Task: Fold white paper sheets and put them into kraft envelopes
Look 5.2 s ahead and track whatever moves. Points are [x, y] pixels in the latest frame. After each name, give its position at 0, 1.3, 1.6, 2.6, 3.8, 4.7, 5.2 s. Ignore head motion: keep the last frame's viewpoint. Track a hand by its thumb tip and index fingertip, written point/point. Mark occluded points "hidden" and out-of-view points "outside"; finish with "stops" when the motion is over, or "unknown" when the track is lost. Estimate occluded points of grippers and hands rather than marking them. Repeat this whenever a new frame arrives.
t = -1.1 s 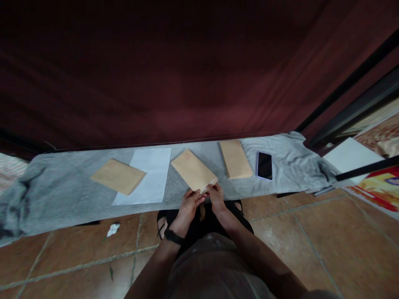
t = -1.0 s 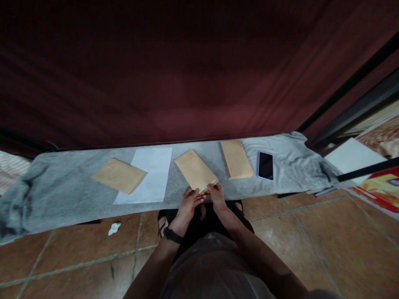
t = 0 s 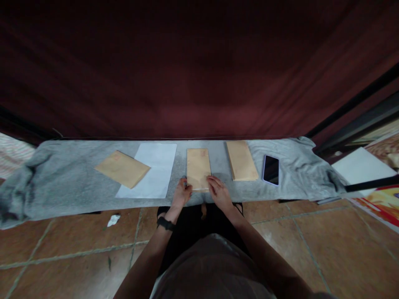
left hand: [192, 188]/[190, 182] [206, 195]/[208, 186] [205, 195]/[208, 184] [205, 194]/[207, 183] [202, 194]/[204, 186] [200, 187]/[203, 181] [207, 171]/[211, 162]
right hand: [211, 186]/[205, 181] [198, 179]/[192, 172] [197, 174]/[191, 166] [194, 161]/[191, 153] [194, 179]/[189, 169] [201, 204]/[199, 189] [203, 200]/[198, 189]

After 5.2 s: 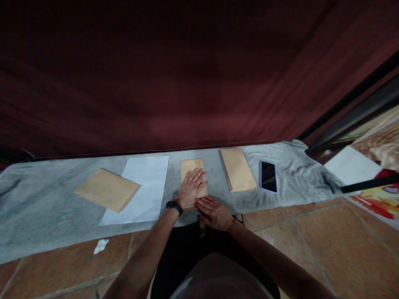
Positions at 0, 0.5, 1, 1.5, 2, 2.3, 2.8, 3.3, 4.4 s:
left hand: [203, 184]/[206, 173] [203, 175]/[204, 166] [202, 191]/[206, 180] [200, 211]/[202, 194] [195, 219]/[198, 202] [198, 207]/[202, 194] [203, 177]/[205, 166] [204, 178]/[206, 167] [193, 219]/[198, 205]

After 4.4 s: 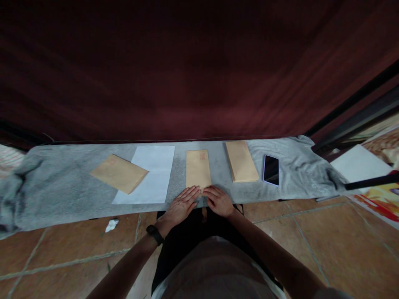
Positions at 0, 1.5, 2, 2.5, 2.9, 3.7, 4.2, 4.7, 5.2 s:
left hand: [196, 203]/[201, 191] [194, 203]/[198, 195] [194, 200]/[196, 194] [195, 200]/[198, 191] [196, 201]/[198, 192] [196, 200]/[198, 188] [194, 195]/[198, 188] [199, 166]/[199, 157] [204, 168]/[208, 161]
right hand: [208, 199]/[200, 195] [209, 203]/[204, 193] [209, 197]/[204, 193] [201, 190]/[195, 180] [200, 170]/[198, 159] [198, 184]/[193, 172] [200, 200]/[195, 185] [202, 208]/[196, 190] [203, 206]/[196, 193]

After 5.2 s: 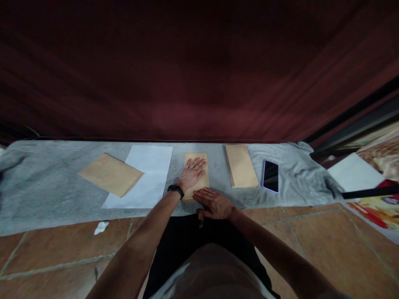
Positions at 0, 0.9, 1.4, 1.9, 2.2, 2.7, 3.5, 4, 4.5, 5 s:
left hand: [203, 172]/[207, 164] [194, 204]/[198, 195] [192, 203]/[196, 198] [192, 199]/[194, 198] [191, 199]/[194, 197] [191, 203]/[196, 196] [192, 211]/[194, 198] [203, 210]/[201, 196] [206, 210]/[206, 196] [206, 209]/[207, 194]
right hand: [200, 213]/[193, 198] [205, 205]/[201, 201] [205, 201]/[201, 198] [206, 196]/[203, 194] [196, 210]/[191, 199] [200, 210]/[199, 197] [199, 210]/[199, 196] [205, 204]/[201, 193] [204, 176]/[203, 165] [201, 170]/[200, 159]

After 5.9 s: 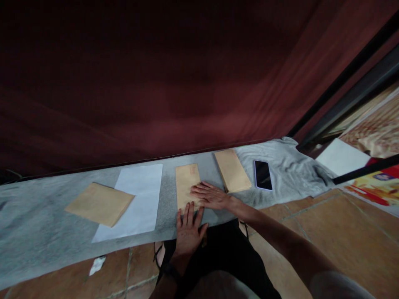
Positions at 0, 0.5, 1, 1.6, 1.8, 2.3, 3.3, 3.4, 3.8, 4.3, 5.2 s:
left hand: [205, 223]/[203, 208] [204, 223]/[202, 207] [206, 223]/[201, 211] [197, 225]/[199, 208] [194, 225]/[197, 209] [192, 229]/[186, 213] [195, 227]/[196, 211] [195, 227]/[195, 212] [187, 230]/[192, 213] [195, 228]/[188, 213] [207, 189]/[200, 177]
right hand: [199, 204]/[191, 196] [182, 192]/[176, 183] [185, 208]/[178, 199] [195, 227]/[195, 209] [195, 226]/[196, 208] [202, 223]/[203, 207] [199, 225]/[198, 210] [200, 226]/[199, 210] [193, 231]/[193, 213] [204, 225]/[202, 210] [206, 225]/[202, 211]

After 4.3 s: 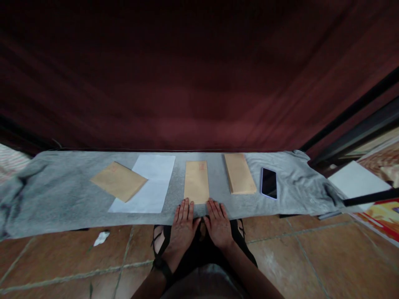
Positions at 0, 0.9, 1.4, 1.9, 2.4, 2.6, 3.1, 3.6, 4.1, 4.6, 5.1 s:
kraft envelope: [196, 181] [196, 181] [196, 181] [196, 181] [196, 181] [196, 181] [196, 181] [196, 181] [197, 181] [199, 175] [209, 183]
left hand: [197, 218]/[193, 203] [213, 185]/[208, 173] [213, 178]/[208, 168] [200, 197]/[195, 184] [207, 183]/[208, 175] [205, 182]/[207, 174] [202, 207]/[206, 197] [198, 216]/[200, 202] [190, 205]/[190, 195] [199, 195]/[194, 186] [204, 198]/[201, 198]
right hand: [206, 217]/[207, 203] [208, 218]/[206, 204] [208, 217]/[206, 203] [208, 218]/[206, 204] [209, 218]/[207, 204] [209, 218]/[206, 203] [207, 218]/[207, 203] [201, 221]/[201, 204] [200, 215]/[201, 203] [204, 201]/[201, 199] [209, 201]/[209, 206]

